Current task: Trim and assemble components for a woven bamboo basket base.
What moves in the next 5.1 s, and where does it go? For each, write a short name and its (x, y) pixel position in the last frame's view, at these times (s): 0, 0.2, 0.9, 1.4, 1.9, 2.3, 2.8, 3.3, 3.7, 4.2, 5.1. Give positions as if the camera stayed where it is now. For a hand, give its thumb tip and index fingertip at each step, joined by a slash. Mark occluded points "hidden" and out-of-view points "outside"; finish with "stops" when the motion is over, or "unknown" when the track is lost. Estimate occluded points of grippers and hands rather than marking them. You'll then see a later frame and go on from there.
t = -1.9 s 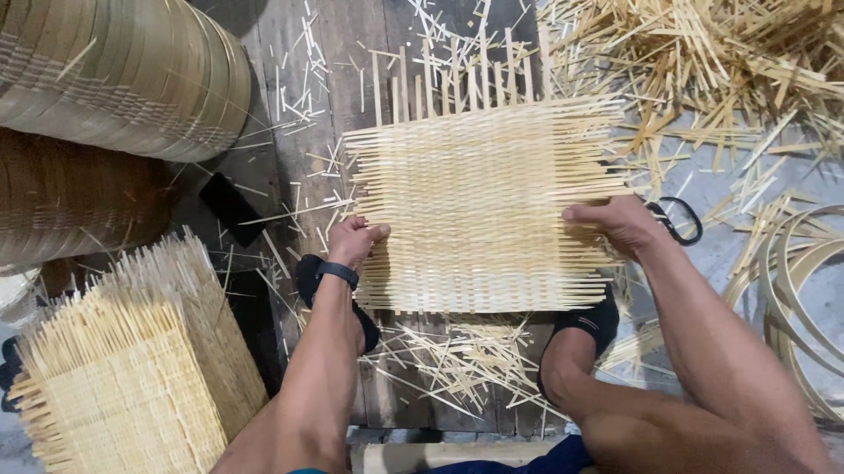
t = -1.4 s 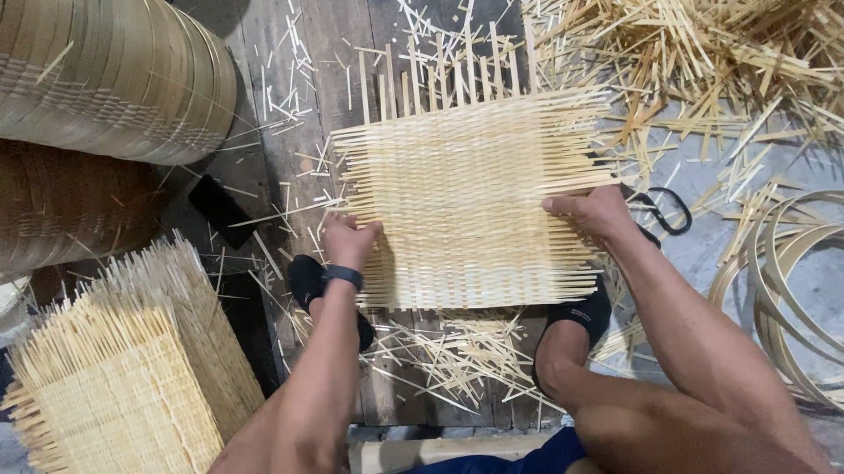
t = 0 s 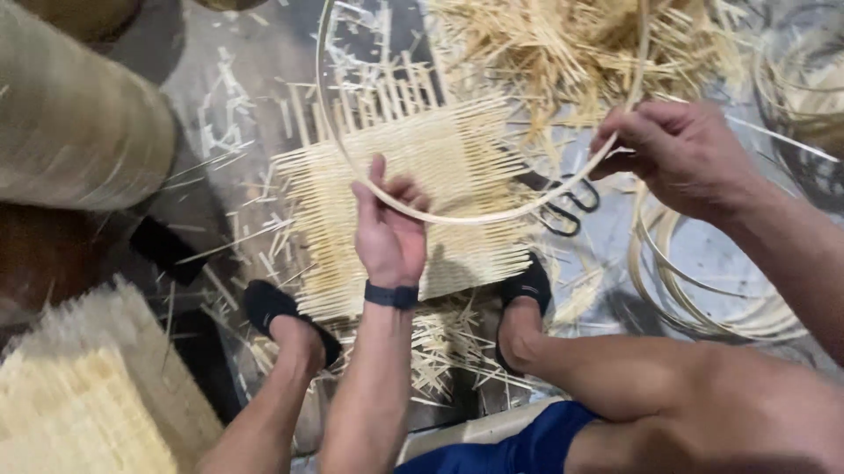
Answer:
woven bamboo mat: (411, 204) (411, 204) (411, 204) (411, 204) (411, 204) (411, 204) (411, 204) (420, 174) (416, 167) (413, 175) (411, 189)
bamboo hoop: (481, 72) (438, 99) (389, 144) (411, 182) (416, 195) (419, 195) (418, 204) (422, 192) (426, 190) (420, 186) (416, 199)
left hand: (364, 183)/(396, 165) (309, 192)/(337, 174) (283, 210)/(296, 193) (340, 224)/(333, 218) (344, 229)/(331, 219) (349, 232)/(339, 222) (346, 232)/(337, 226) (392, 126)/(388, 119) (391, 123)/(393, 119) (394, 113)/(388, 141) (322, 140)/(320, 145)
right hand: (619, 124)/(604, 141) (574, 100)/(555, 102) (499, 112)/(491, 101) (482, 162)/(486, 149) (483, 171)/(489, 162) (489, 177)/(499, 166) (489, 180)/(500, 174) (408, 285)/(395, 238) (410, 175)/(402, 152) (408, 107)/(410, 114) (341, 129)/(367, 136)

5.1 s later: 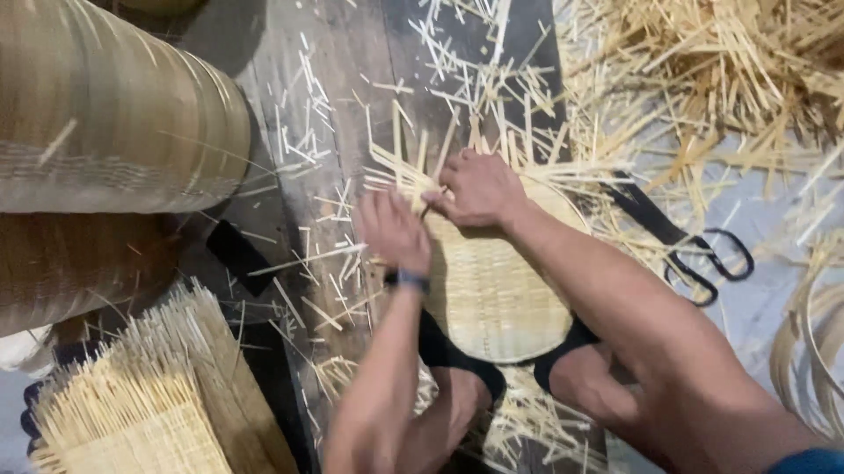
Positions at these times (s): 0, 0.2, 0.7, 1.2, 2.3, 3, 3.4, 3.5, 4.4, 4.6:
woven bamboo mat: (498, 263) (486, 261) (493, 270) (493, 246) (517, 276) (503, 284) (502, 280) (500, 277) (516, 280) (516, 283)
bamboo hoop: (501, 267) (492, 261) (495, 268) (494, 247) hidden hidden hidden hidden hidden hidden
large black scissors: (678, 242) (678, 242) (678, 242) (678, 242) (687, 249) (698, 276) (607, 271) (637, 270) (597, 207) (636, 225)
left hand: (399, 187)/(396, 182) (399, 212)/(397, 219) (406, 215)/(404, 219) (410, 240)/(398, 229) (426, 247)/(389, 245) (541, 285)/(470, 226) (545, 282)/(472, 222) (544, 282)/(473, 221) (538, 316)/(512, 228) (522, 334)/(528, 241)
right hand: (423, 186)/(451, 183) (406, 203)/(460, 202) (465, 216)/(475, 184) (649, 313)/(663, 304) (672, 268)/(678, 254) (667, 310)/(687, 315) (591, 288)/(612, 319) (618, 290)/(637, 317) (623, 242)/(666, 232) (653, 249)/(677, 246)

